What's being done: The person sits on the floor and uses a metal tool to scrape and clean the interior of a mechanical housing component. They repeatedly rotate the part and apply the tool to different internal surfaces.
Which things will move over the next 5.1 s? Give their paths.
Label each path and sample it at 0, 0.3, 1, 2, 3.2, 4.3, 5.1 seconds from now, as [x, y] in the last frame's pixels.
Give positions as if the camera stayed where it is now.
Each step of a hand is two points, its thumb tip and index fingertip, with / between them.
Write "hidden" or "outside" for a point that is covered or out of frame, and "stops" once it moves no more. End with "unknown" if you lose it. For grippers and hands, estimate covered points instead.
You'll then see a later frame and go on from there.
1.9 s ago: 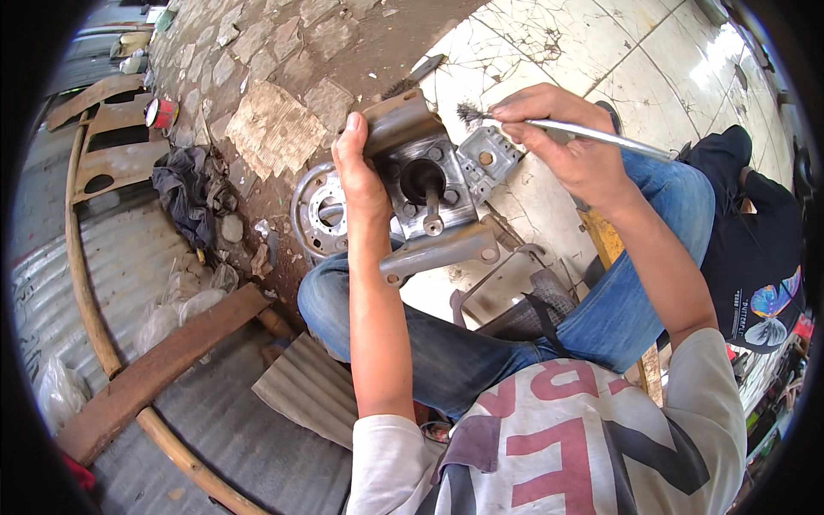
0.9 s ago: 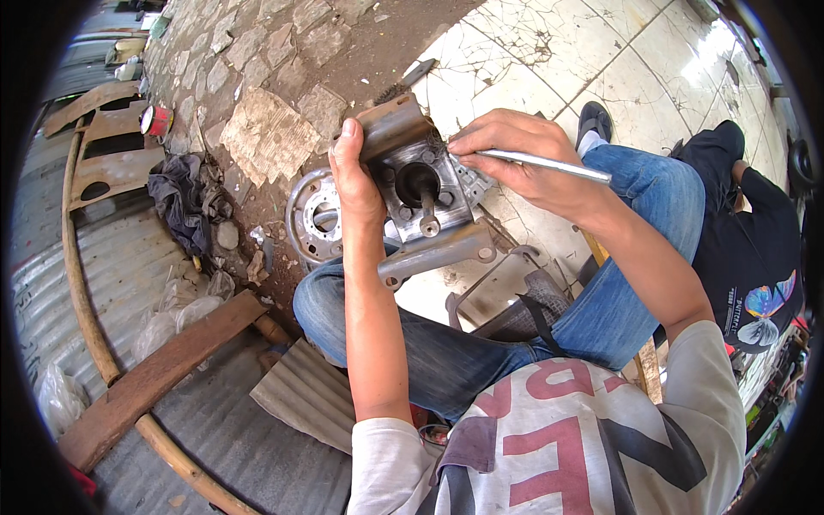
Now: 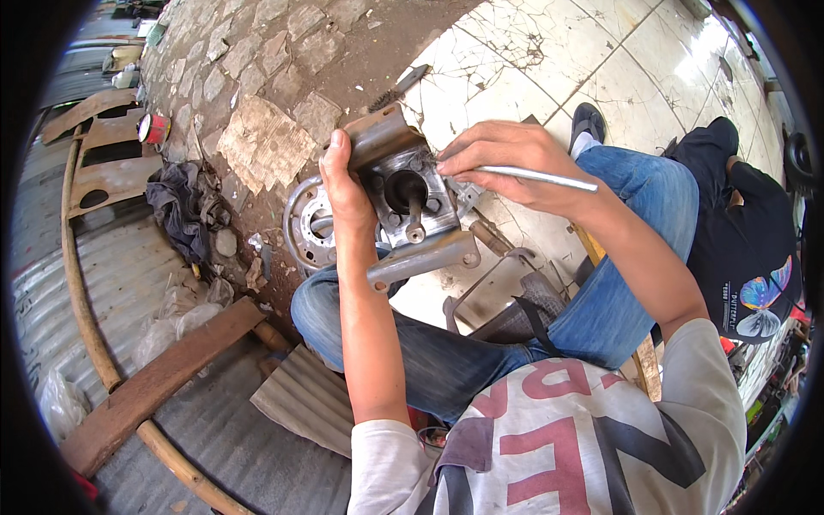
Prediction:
metal housing with lever and brackets: [407, 193] [405, 198] [393, 204] [395, 200] [402, 193] [419, 185] [429, 211]
wire brush with silver tube handle: [505, 170] [508, 165] [488, 177] [483, 177] [482, 195] [506, 158] [507, 169]
left hand: [332, 132]/[364, 121] [337, 135]/[364, 127] [322, 137]/[354, 130] [325, 137]/[358, 133] [332, 128]/[375, 122] [352, 120]/[387, 115] [342, 173]/[379, 144]
right hand: [464, 181]/[449, 169] [470, 184]/[450, 173] [448, 193]/[435, 180] [444, 186]/[436, 178] [461, 181]/[437, 172] [470, 168]/[458, 152] [462, 182]/[448, 168]

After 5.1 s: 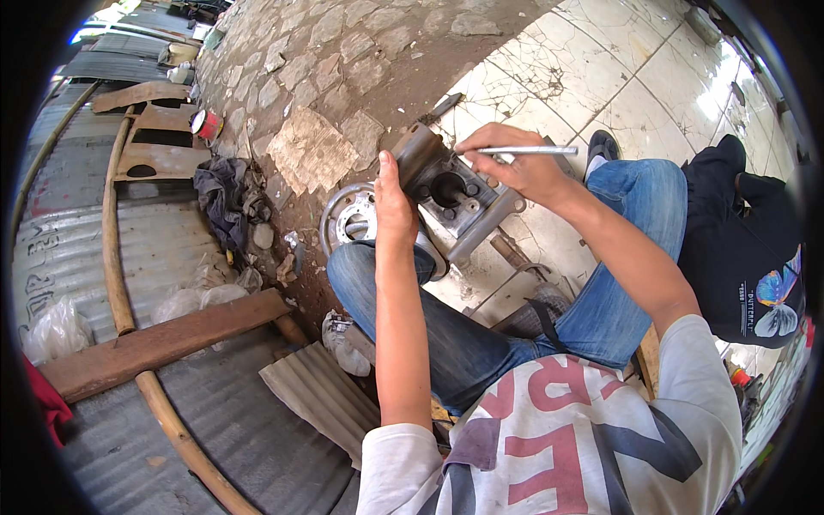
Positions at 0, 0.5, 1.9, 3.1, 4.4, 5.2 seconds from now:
metal housing with lever and brackets: [448, 192] [449, 175] [460, 172] [428, 165] [441, 177] [439, 176]
wire brush with silver tube handle: [507, 151] [514, 113] [520, 123] [522, 175] [498, 246] [506, 216]
left hand: [382, 150]/[413, 138] [380, 160]/[400, 141] [428, 127]/[428, 132] [377, 158]/[380, 140] [395, 182]/[395, 167] [391, 179]/[396, 166]
right hand: [472, 159]/[462, 150] [483, 111]/[470, 117] [493, 127]/[486, 115] [508, 166]/[475, 152] [476, 228]/[473, 229] [486, 202]/[489, 209]

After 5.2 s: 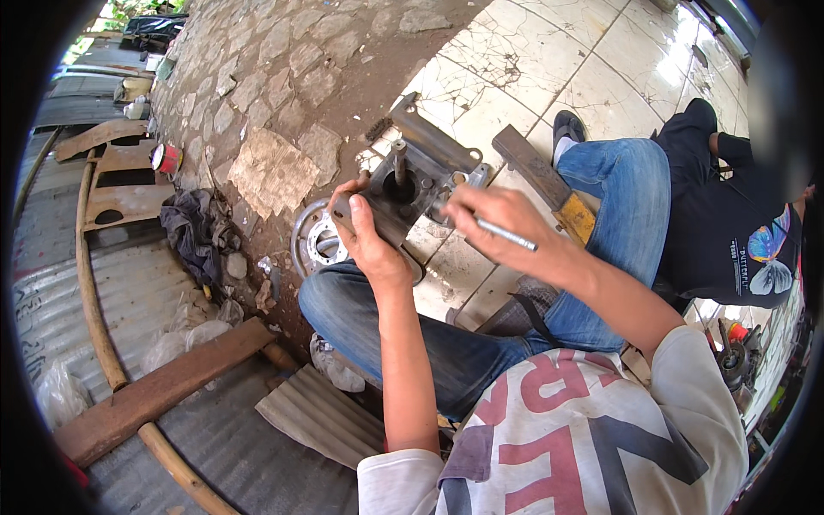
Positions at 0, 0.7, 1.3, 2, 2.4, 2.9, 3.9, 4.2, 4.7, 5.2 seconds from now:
metal housing with lever and brackets: [400, 188] [401, 189] [402, 193] [398, 190] [418, 187] [418, 177] [426, 180] [415, 179] stops
wire brush with silver tube handle: [476, 221] [465, 237] [464, 253] [498, 254] [492, 221] [484, 219] [479, 177] [468, 178] [474, 186] [463, 168]
left hand: [350, 200]/[354, 184] [346, 205]/[354, 184] [349, 210]/[354, 191] [351, 206]/[348, 191] [373, 185]/[360, 173] [399, 171]/[352, 129] [402, 155]/[365, 129] [393, 163]/[379, 146] [386, 163]/[370, 144] [385, 167]/[375, 150]
right hand: [454, 211]/[458, 216] [446, 227]/[443, 234] [441, 241]/[443, 239] [477, 254]/[473, 247] [474, 212]/[465, 193] [468, 209]/[459, 192] [476, 185]/[469, 174] [460, 186]/[459, 180] [464, 194]/[464, 190] [455, 180]/[455, 177]

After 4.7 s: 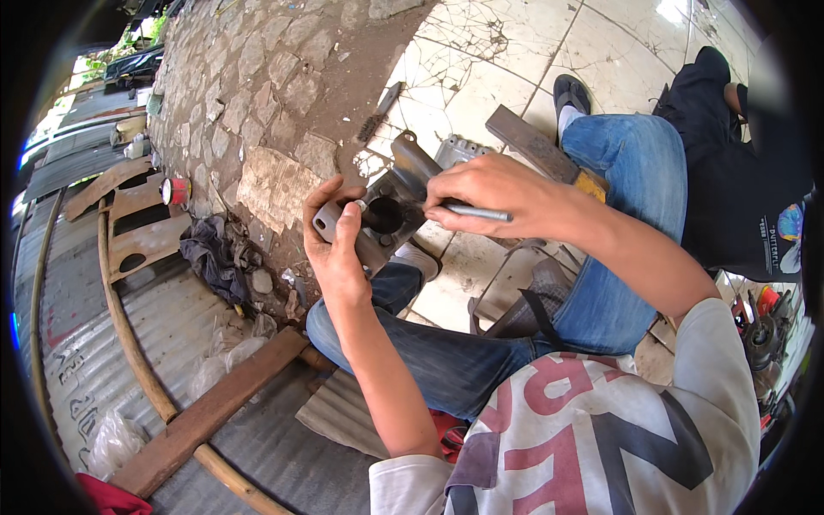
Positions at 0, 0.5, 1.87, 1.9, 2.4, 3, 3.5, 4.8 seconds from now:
wire brush with silver tube handle: [451, 207] [434, 192] [432, 186] [431, 184] [435, 186] [436, 162] [437, 167] [434, 174]
left hand: [351, 204]/[335, 181] [352, 205]/[341, 186] [349, 202]/[351, 200] [349, 200]/[352, 200] [334, 213]/[343, 208] [316, 242]/[326, 233] [310, 256]/[322, 242] [371, 184]/[334, 147]
right hand: [439, 220]/[442, 211] [425, 209]/[428, 201] [420, 192]/[426, 187] [420, 191]/[425, 187] [417, 190]/[423, 184] [414, 152]/[411, 170] [413, 159]/[402, 170] [413, 178]/[425, 176]

